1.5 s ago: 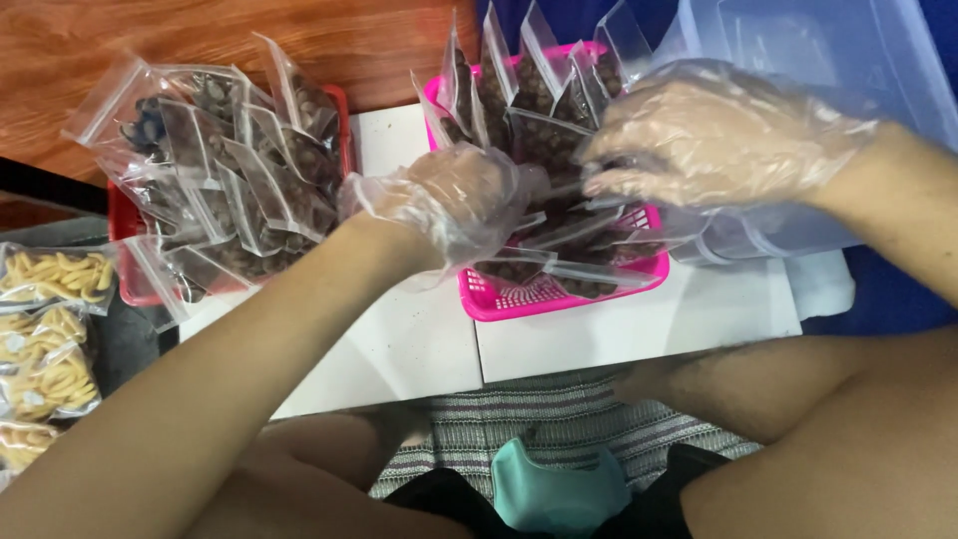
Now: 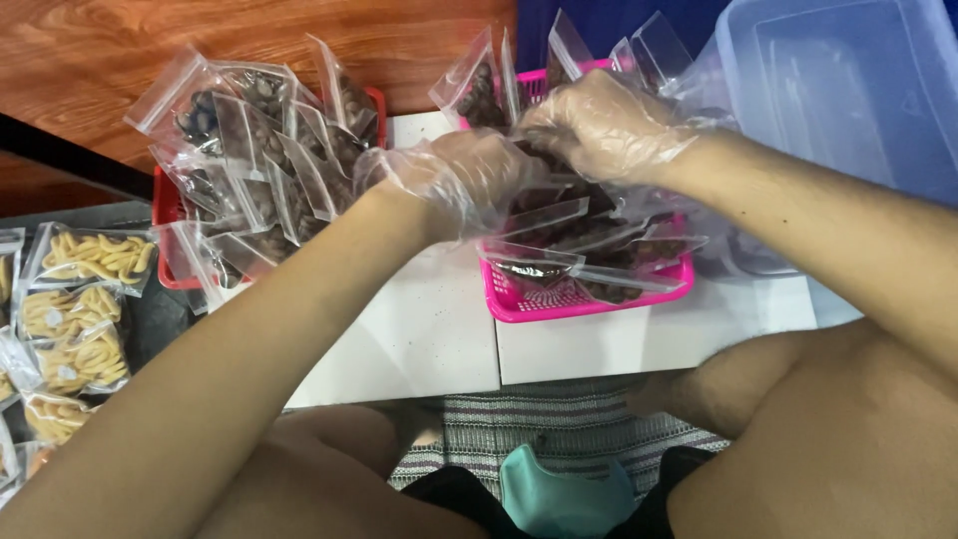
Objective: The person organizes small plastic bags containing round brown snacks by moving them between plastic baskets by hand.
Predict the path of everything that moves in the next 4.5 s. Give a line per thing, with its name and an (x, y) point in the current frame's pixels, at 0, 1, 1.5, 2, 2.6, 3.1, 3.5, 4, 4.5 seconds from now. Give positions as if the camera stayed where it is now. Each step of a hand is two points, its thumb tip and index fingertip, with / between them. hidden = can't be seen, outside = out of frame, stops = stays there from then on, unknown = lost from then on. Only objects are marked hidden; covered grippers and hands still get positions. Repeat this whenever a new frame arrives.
clear bag of brown snacks: (513, 108) (506, 115) (504, 77) (518, 17) (493, 52) (498, 106) (510, 148) (532, 136) hidden
left hand: (480, 208)/(535, 196) (505, 136)/(486, 104) (453, 64)/(467, 73) (540, 64)/(518, 1) (522, 98)/(512, 31) (546, 133)/(540, 86) (518, 157)/(517, 131) (492, 149)/(504, 106) (560, 131)/(543, 95)
right hand: (529, 148)/(511, 146) (538, 169)/(531, 176) (529, 72)/(566, 31) (531, 57)/(512, 33) (523, 92)/(526, 57) (531, 103)/(522, 87) (527, 145)/(524, 140) (678, 47)/(674, 10) (645, 140)/(661, 60)

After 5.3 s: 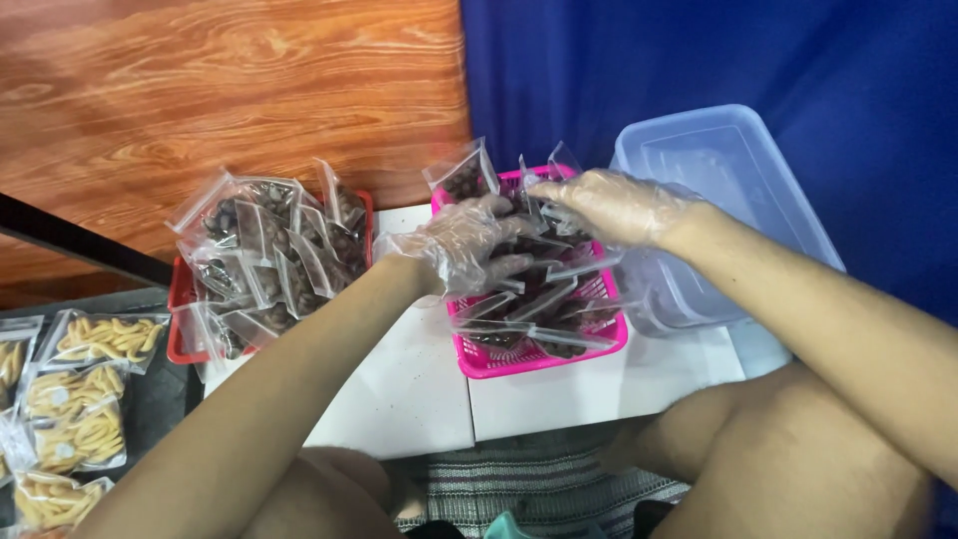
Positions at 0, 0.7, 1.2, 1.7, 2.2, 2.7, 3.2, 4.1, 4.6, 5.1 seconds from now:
clear bag of brown snacks: hidden hidden hidden hidden hidden hidden (543, 198) (565, 164) (568, 159) (567, 153)
clear bag of brown snacks: hidden hidden hidden hidden hidden hidden hidden (539, 205) (546, 191) (549, 181)
left hand: (522, 267)/(528, 231) (521, 273)/(521, 234) (519, 269)/(513, 231) (517, 259)/(521, 211) (520, 252)/(524, 210) (518, 259)/(521, 220) (475, 211)/(466, 205) (491, 253)/(485, 218) (502, 255)/(497, 210) (530, 246)/(534, 201)
right hand: (587, 214)/(541, 190) (558, 218)/(510, 187) (552, 226)/(512, 173) (568, 252)/(547, 230) (577, 265)/(559, 245) (572, 273)/(563, 252) (512, 167)/(531, 162) (575, 202)/(535, 194) (582, 227)/(534, 224) (574, 156)/(569, 121)

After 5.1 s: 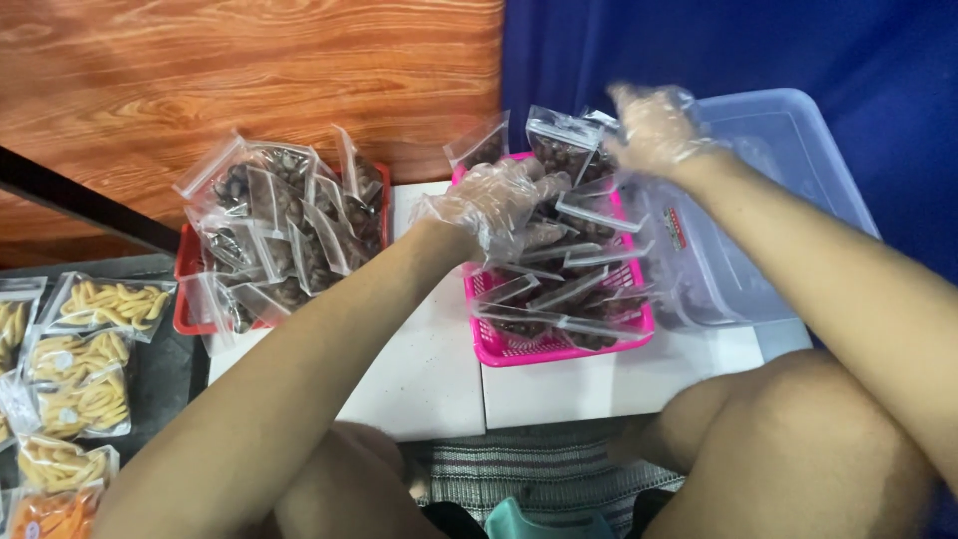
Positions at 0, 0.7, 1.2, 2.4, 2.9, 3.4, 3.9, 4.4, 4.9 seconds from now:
clear bag of brown snacks: (481, 150) (481, 150) (481, 150) (481, 150) (481, 150) (508, 161) (503, 177) (514, 178) (514, 178)
clear bag of brown snacks: (605, 132) (612, 114) (629, 57) (568, 139) (567, 140) (569, 138) (563, 135) (567, 130) (566, 140)
clear bag of brown snacks: (584, 161) (588, 146) (584, 108) (578, 186) (582, 188) hidden hidden hidden hidden
left hand: (561, 230)/(567, 182) (549, 228)/(552, 210) (546, 229)/(560, 202) (536, 221)/(529, 193) (545, 205)/(507, 191) (498, 158)/(494, 136) (482, 149)/(477, 150) (482, 172)/(474, 126) (477, 188)/(466, 161)
right hand: (611, 136)/(608, 97) (630, 119)/(616, 109) (636, 62)/(636, 47) (557, 172)/(552, 169) (592, 183)/(588, 180) (576, 169)/(575, 143) (562, 175)/(549, 140) (551, 179)/(527, 142) (530, 242)/(520, 198)

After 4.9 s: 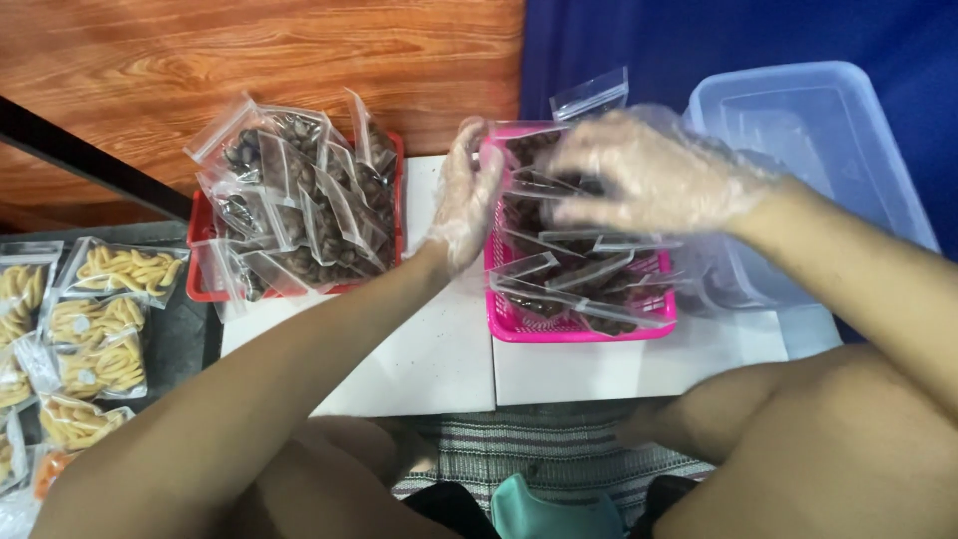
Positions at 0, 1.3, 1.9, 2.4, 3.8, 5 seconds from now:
left hand: (499, 156)/(487, 130) (550, 269)/(540, 251) (526, 241)/(530, 240) (537, 222)/(516, 233) (557, 266)/(567, 244) (415, 229)/(417, 201)
right hand: (554, 215)/(544, 169) (605, 276)/(605, 274) (581, 239)/(588, 237) (575, 235)/(590, 234) (616, 288)/(644, 281) (466, 281)/(505, 287)

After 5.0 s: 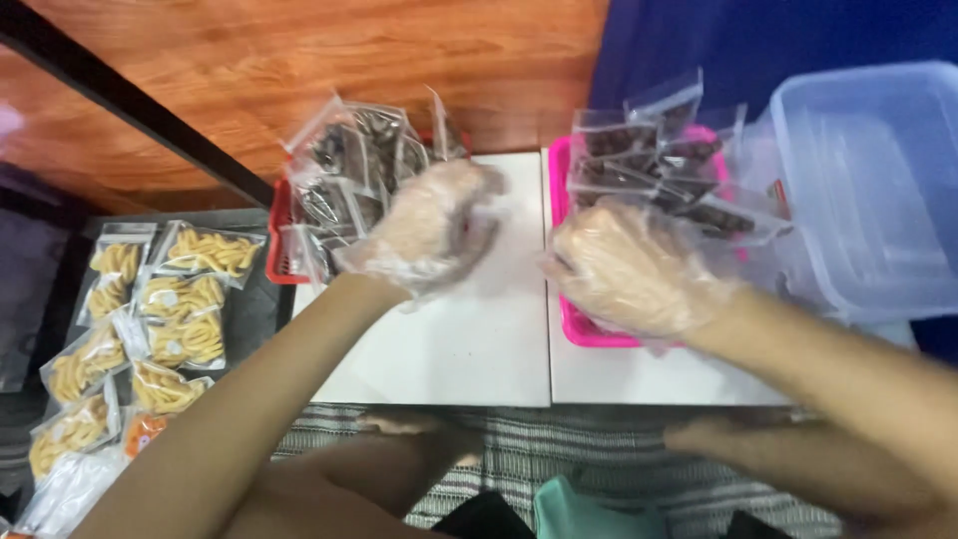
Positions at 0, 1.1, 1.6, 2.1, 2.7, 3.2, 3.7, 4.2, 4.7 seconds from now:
red plastic basket: (371, 213) (399, 202) (440, 224) (430, 239) (434, 241) (463, 230) (470, 233) stops
left hand: (496, 211)/(500, 184) (340, 256)/(356, 261) (441, 360)/(441, 303) (375, 325)/(364, 292) (418, 318)/(407, 317) (478, 321)/(472, 330) (501, 313)/(491, 316) (469, 298)/(450, 291) (473, 280)/(456, 265)
right hand: (545, 263)/(582, 271) (471, 278)/(473, 286) (487, 287)/(514, 244) (446, 300)/(469, 262) (477, 282)/(497, 261) (550, 265)/(542, 275) (510, 268)/(515, 264) (515, 311)/(530, 312) (497, 298)/(515, 289)

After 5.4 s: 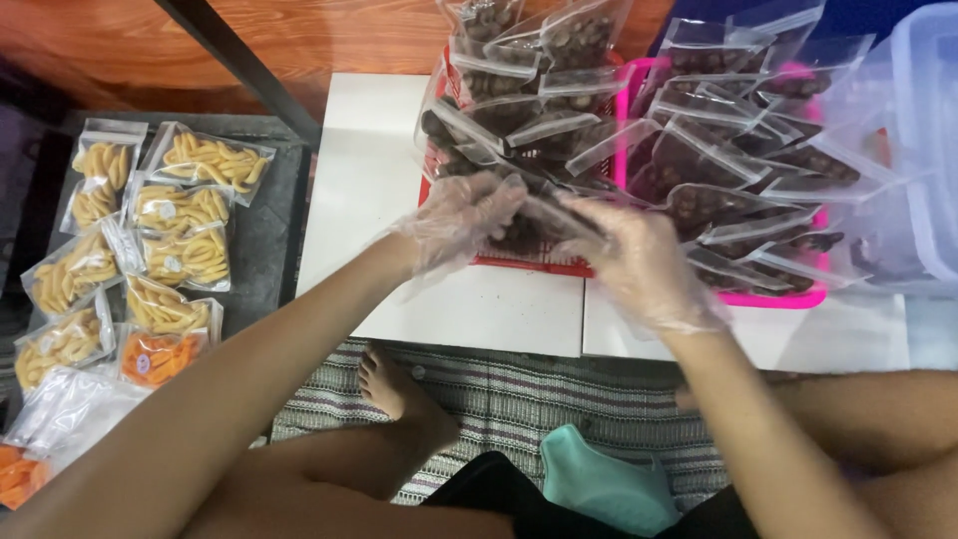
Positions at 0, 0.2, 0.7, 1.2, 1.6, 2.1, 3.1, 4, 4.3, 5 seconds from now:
clear bag of brown snacks: (542, 225) (555, 229) (552, 241) (551, 238) (568, 231) (568, 231) (568, 231) hidden hidden hidden
left hand: (523, 198)/(520, 209) (540, 250)/(542, 191) (491, 249)/(499, 229) (456, 198)/(470, 179) (449, 187)/(491, 173) (461, 223)/(512, 205) (520, 254)/(503, 239) (491, 230)/(486, 212) (508, 225)/(496, 209) (470, 223)/(467, 215)
right hand: (536, 250)/(537, 209) (565, 246)/(549, 211) (560, 266)/(554, 218) (628, 255)/(583, 203) (645, 244)/(595, 210) (634, 163)/(626, 186) (610, 235)/(608, 239) (601, 232)/(579, 191) (592, 236)/(555, 181) (589, 242)/(564, 186)

